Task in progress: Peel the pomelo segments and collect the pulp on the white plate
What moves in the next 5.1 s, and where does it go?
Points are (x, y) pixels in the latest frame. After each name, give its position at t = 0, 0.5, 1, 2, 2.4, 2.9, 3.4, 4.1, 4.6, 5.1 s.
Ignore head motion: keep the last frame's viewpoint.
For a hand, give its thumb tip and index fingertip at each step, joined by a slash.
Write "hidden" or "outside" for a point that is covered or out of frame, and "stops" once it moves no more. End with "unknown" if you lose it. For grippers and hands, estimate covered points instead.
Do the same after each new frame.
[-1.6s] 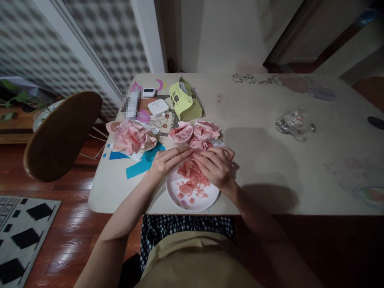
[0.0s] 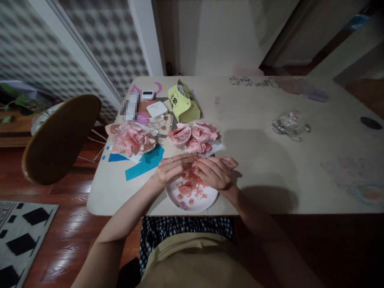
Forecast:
pink pomelo segment: (191, 166) (183, 159) (188, 163) (187, 163) (186, 161) (194, 162) (190, 175) (191, 177) (192, 173) (190, 162)
left hand: (187, 171)/(194, 171) (191, 166)/(182, 148) (189, 163)/(195, 139) (188, 157)/(191, 144) (189, 157)/(192, 149) (197, 175)/(199, 147) (191, 178)/(201, 165) (192, 182)/(199, 166) (189, 175)/(193, 163) (190, 169)/(190, 151)
right hand: (195, 167)/(192, 165) (198, 167)/(191, 166) (198, 187)/(189, 185) (194, 180)/(185, 179) (193, 179)/(187, 176) (203, 172)/(193, 170) (201, 183)/(191, 181) (201, 187)/(191, 186) (194, 173)/(193, 170) (199, 162)/(196, 163)

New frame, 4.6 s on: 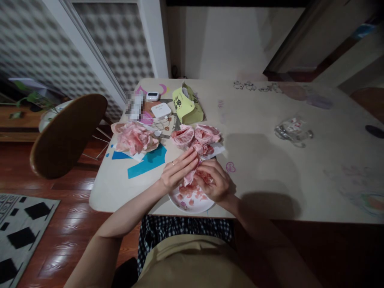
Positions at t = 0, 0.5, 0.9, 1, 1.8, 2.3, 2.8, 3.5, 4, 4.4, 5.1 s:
pink pomelo segment: (193, 174) (192, 162) (189, 163) (190, 165) (195, 171) (195, 174) (193, 170) (191, 170) (190, 170) (188, 169) (186, 164)
left hand: (190, 176)/(195, 163) (192, 169)/(193, 151) (190, 163)/(190, 153) (190, 165)/(192, 159) (192, 178)/(198, 173) (189, 183)/(202, 176) unknown
right hand: (195, 173)/(195, 170) (201, 162)/(198, 164) (199, 164)/(195, 162) (199, 166)/(194, 162) (202, 172)/(197, 169) (201, 173)/(196, 171) (200, 172)/(194, 167) (200, 168)/(194, 166) (201, 164)/(195, 165) (198, 168)/(193, 165) (199, 165)/(196, 162)

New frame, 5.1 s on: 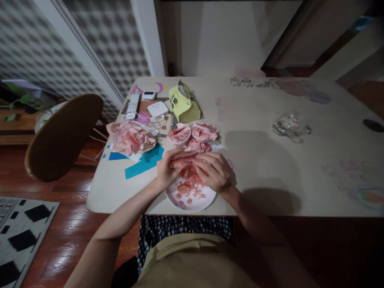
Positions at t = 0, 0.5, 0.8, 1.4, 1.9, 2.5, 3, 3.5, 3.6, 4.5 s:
left hand: (188, 166)/(183, 151) (188, 166)/(183, 153) (188, 167)/(183, 153) (189, 168)/(184, 154) (188, 169)/(193, 164) (189, 166)/(192, 162) stops
right hand: (196, 164)/(193, 161) (197, 164)/(193, 162) (197, 164)/(193, 164) (196, 167)/(190, 165) (195, 166)/(191, 166) (205, 143)/(203, 145) (202, 144)/(199, 145) (201, 145)/(199, 147) (201, 146)/(200, 148) (196, 162)/(193, 164)

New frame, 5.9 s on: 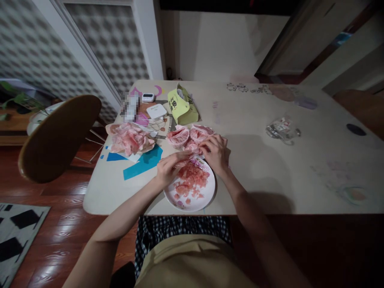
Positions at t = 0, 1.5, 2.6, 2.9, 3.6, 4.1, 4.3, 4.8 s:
left hand: (186, 164)/(190, 158) (188, 161)/(180, 146) (191, 162)/(191, 151) stops
right hand: (201, 144)/(199, 148) (194, 160)/(190, 160) (197, 157)/(194, 157) (193, 161)/(189, 160) (191, 163)/(187, 163) (191, 160)/(189, 160) (200, 148)/(200, 149) (201, 145)/(195, 145)

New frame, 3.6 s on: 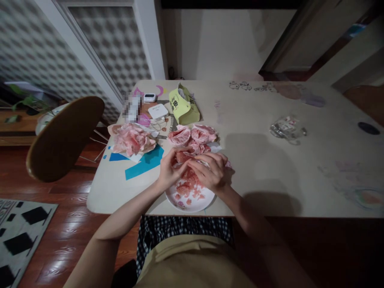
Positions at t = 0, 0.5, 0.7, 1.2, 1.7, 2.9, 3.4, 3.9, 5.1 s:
pink pomelo segment: (182, 158) (184, 160) (181, 158) (181, 158) (182, 157) (188, 167) (187, 168) (188, 172) (184, 166)
left hand: (191, 161)/(187, 151) (191, 162)/(189, 153) (191, 159)/(188, 151) (191, 159)/(189, 151) (190, 159)/(189, 151) (186, 168)/(194, 159) (188, 168)/(192, 155) (191, 174)/(195, 161) (187, 168)/(183, 151)
right hand: (192, 163)/(188, 163) (192, 160)/(189, 161) (201, 149)/(200, 149) (203, 145)/(197, 145) (202, 148)/(196, 146) (196, 170)/(186, 169) (194, 170)/(183, 171) (191, 173)/(185, 175) (191, 167)/(183, 165)

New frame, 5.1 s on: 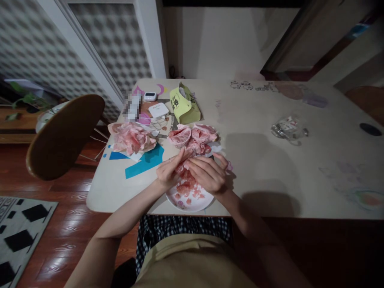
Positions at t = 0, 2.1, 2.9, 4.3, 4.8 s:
pink pomelo segment: (184, 166) (188, 167) (177, 169) (181, 158) (183, 159)
left hand: (187, 168)/(184, 151) (187, 175)/(188, 163) (182, 166)/(185, 160) (187, 157)/(186, 151) (185, 160)/(189, 153)
right hand: (191, 166)/(183, 165) (201, 167)/(191, 167) (214, 149)/(204, 148) (195, 156)/(190, 154) (197, 152)/(194, 152)

